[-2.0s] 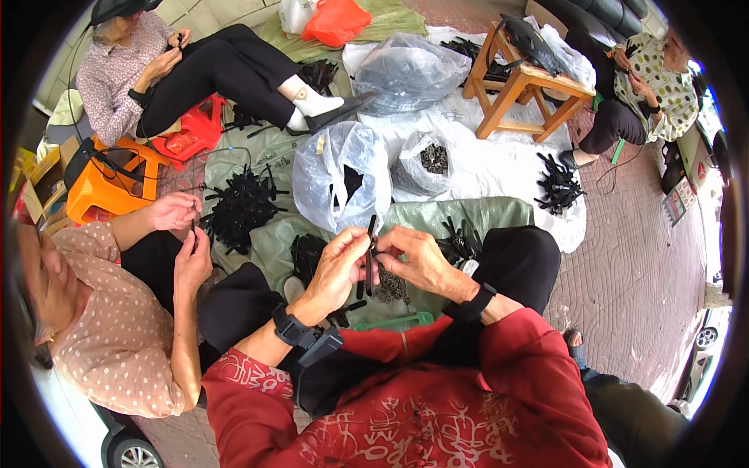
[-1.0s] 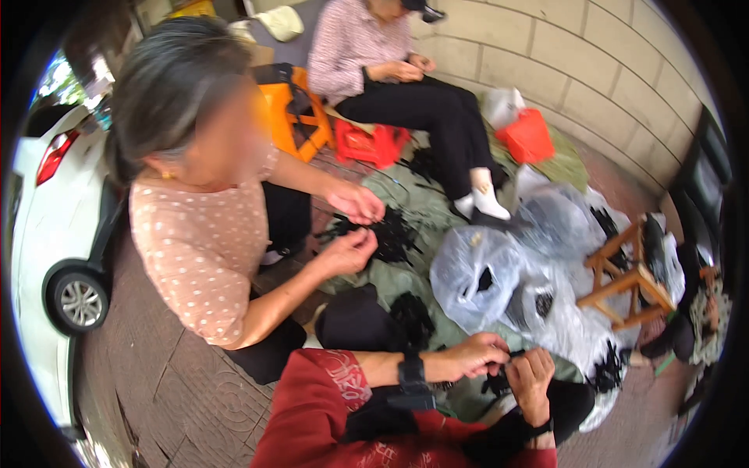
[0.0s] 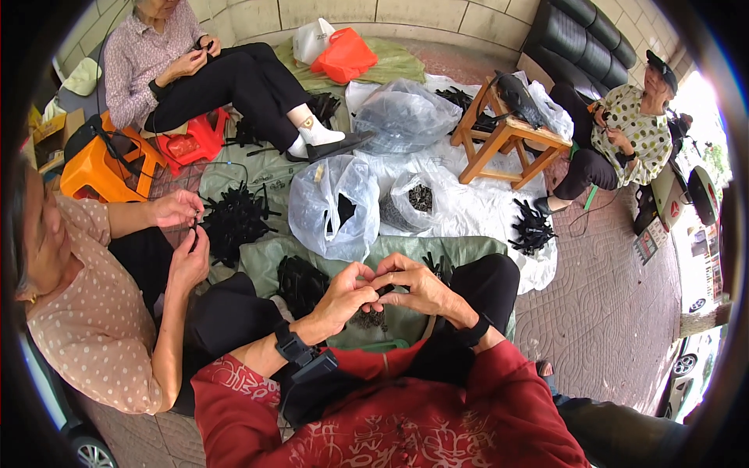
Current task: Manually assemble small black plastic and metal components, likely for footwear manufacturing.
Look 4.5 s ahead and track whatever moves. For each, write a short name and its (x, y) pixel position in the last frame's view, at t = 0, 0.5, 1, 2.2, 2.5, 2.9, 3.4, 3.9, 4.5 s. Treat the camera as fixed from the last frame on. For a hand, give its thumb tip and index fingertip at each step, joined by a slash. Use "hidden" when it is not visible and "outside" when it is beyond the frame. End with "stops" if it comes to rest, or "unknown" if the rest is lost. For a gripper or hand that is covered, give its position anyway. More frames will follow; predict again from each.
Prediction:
black strap with metal buckle: (382, 290) (370, 302) (385, 309) (404, 326) (402, 318) (398, 292) (405, 315) (427, 288) (415, 290)
left hand: (375, 293)/(375, 281) (360, 309)/(360, 297) (379, 308)/(380, 312) (394, 327)/(401, 326) (392, 319)/(393, 320) (390, 280)/(400, 294) (396, 308)/(412, 320) (424, 300)/(429, 298) (419, 306)/(425, 313)
right hand: (384, 305)/(372, 288) (371, 319)/(368, 305) (388, 317)/(387, 305) (411, 321)/(404, 320) (410, 317)/(402, 314) (413, 283)/(410, 279) (416, 306)/(409, 300) (440, 295)/(433, 287) (432, 291)/(439, 310)

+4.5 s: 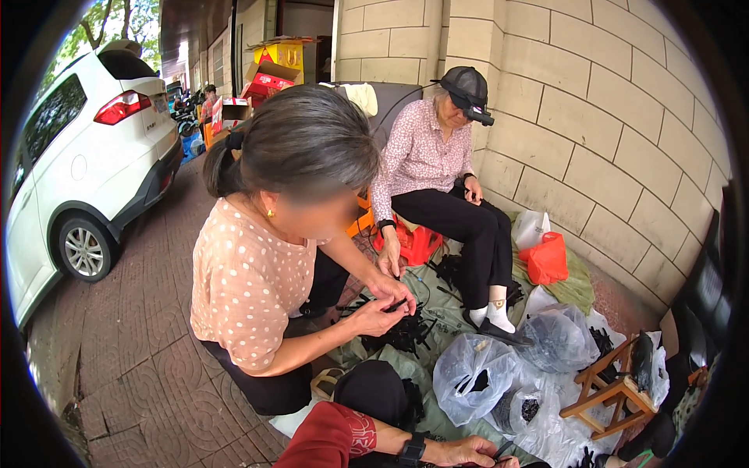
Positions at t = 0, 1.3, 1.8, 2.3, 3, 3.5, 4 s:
black strap with metal buckle: (501, 452) (484, 453) (485, 449) (485, 454) stops
left hand: (496, 462)/outside (476, 462)/(480, 457) (477, 457)/(480, 455) (474, 461)/(478, 457) (472, 461)/(471, 459) (474, 459)/(472, 459) (479, 456)/(477, 457)
right hand: (509, 458)/outside (491, 459)/(490, 464) (492, 459)/(491, 460) (491, 462)/(488, 464) (484, 466)/(484, 460) (483, 464)/(484, 462) (497, 458)/(490, 452)

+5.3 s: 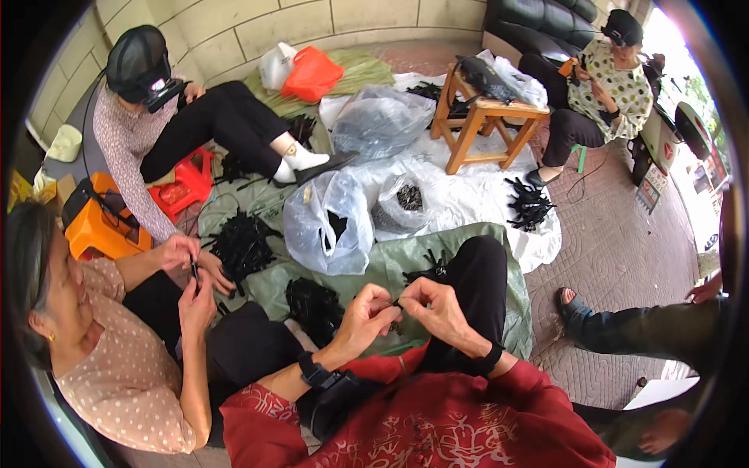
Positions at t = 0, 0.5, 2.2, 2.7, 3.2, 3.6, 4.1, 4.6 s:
black strap with metal buckle: (396, 304) (403, 295) (386, 320) (391, 326) (412, 302) (399, 313) (536, 240) (512, 232)
left hand: (396, 308)/(391, 304) (396, 308)/(397, 313) (387, 300)/(404, 313) (392, 312)/(403, 322) (404, 315)/(412, 320) (394, 317)/(401, 325) (387, 295)/(394, 296) (379, 282)/(386, 284)
right hand: (405, 300)/(406, 300) (413, 290)/(411, 278) (398, 297)/(403, 308) (401, 304)/(405, 316) (420, 285)/(422, 293) (407, 303)/(409, 305) (552, 230)/(548, 227) (527, 232)/(524, 231)

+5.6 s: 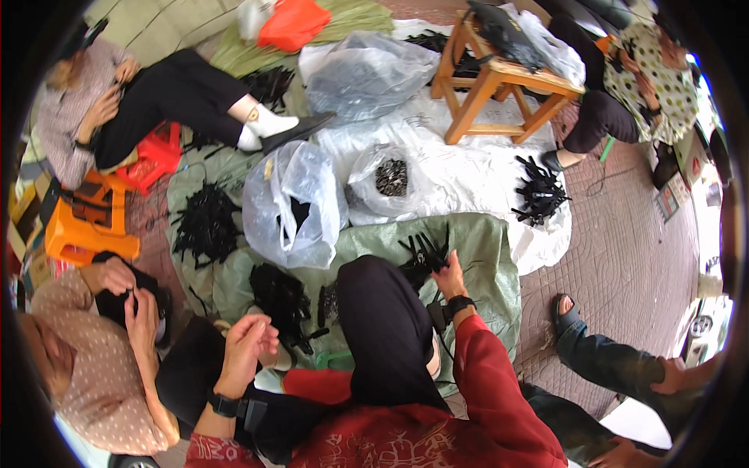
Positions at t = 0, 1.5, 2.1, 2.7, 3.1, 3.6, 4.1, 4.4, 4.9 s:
black strap: hidden hidden hidden (283, 312) (299, 315) (254, 325) (252, 338) (258, 331) (287, 315)
left hand: (260, 323)/(269, 321) (185, 341)/(194, 331) (200, 328)/(209, 323) (245, 311)/(240, 298) (276, 322)/(280, 318) (254, 328)/(263, 327) (248, 349)/(254, 347) (255, 343)/(264, 341) (286, 325)/(293, 317)
right hand: (444, 256)/(441, 253) (311, 312)/(314, 309) (328, 317)/(330, 312) (290, 316)/(288, 313) (316, 302)/(311, 294) (342, 277)/(347, 277) (347, 306)/(344, 290) (341, 295)/(340, 284) (336, 279)/(331, 278)

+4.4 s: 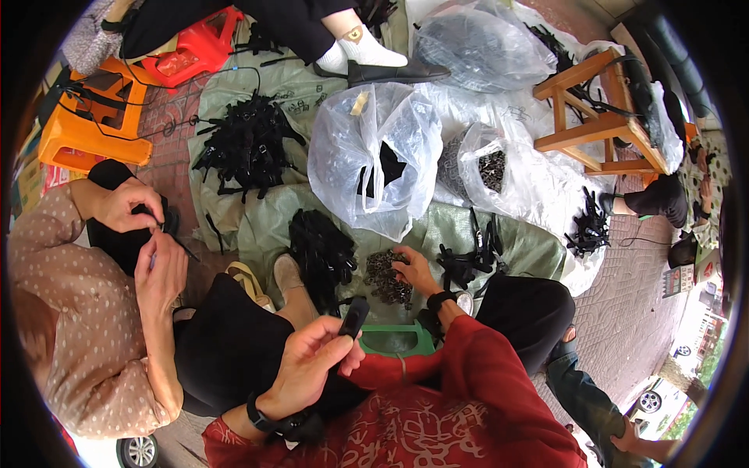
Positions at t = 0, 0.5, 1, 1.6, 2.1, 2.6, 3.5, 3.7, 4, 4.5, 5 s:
black strap: (350, 324) (396, 312) (411, 313) (399, 357) (406, 353) (397, 354) (406, 356) (410, 355) (417, 349) (416, 358) (420, 362)
small metal buckle: hidden (411, 260) (465, 317) (447, 331) (451, 320) (434, 339) (426, 347) (448, 342) (447, 342) (434, 349) (429, 357)
left hand: (345, 340)/(355, 337) (391, 325)/(399, 315) (405, 330)/(410, 302) (404, 358)/(409, 348) (407, 357)/(412, 347) (400, 354)/(405, 345) (408, 355)/(412, 344) (407, 356)/(415, 346) (410, 354)/(415, 344) (411, 361)/(421, 349) (415, 363)/(425, 356)
right hand: (394, 265)/(394, 251) (417, 258)/(409, 254) (483, 321)/(457, 307) (456, 340)/(452, 322) (457, 330)/(456, 306) (435, 352)/(435, 326) (437, 348)/(435, 340) (463, 340)/(452, 334) (462, 338)/(451, 330) (453, 348)/(437, 335) (439, 363)/(431, 345)

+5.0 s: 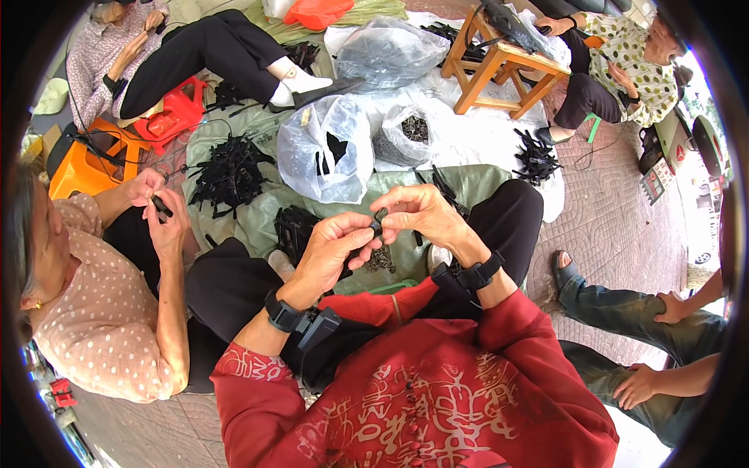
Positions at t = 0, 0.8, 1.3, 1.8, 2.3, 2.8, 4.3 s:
black strap: (373, 228) (373, 214) (382, 213) (375, 234) (395, 231) (383, 230) (395, 214)
small metal buckle: (378, 221) (374, 214) (389, 206) (393, 197) (402, 208) (401, 199) hidden
left hand: (369, 230)/(378, 226) (370, 223)/(375, 210) (385, 230)/(381, 206) (379, 208)/(386, 205) (394, 213)/(404, 218) (392, 203)/(398, 202) (392, 191)/(393, 192)
right hand: (387, 221)/(375, 209) (381, 211)/(376, 199) (389, 212)/(386, 208) (395, 197)/(394, 196) (404, 209)/(400, 210) (402, 203)/(397, 198) (405, 191)/(409, 187)

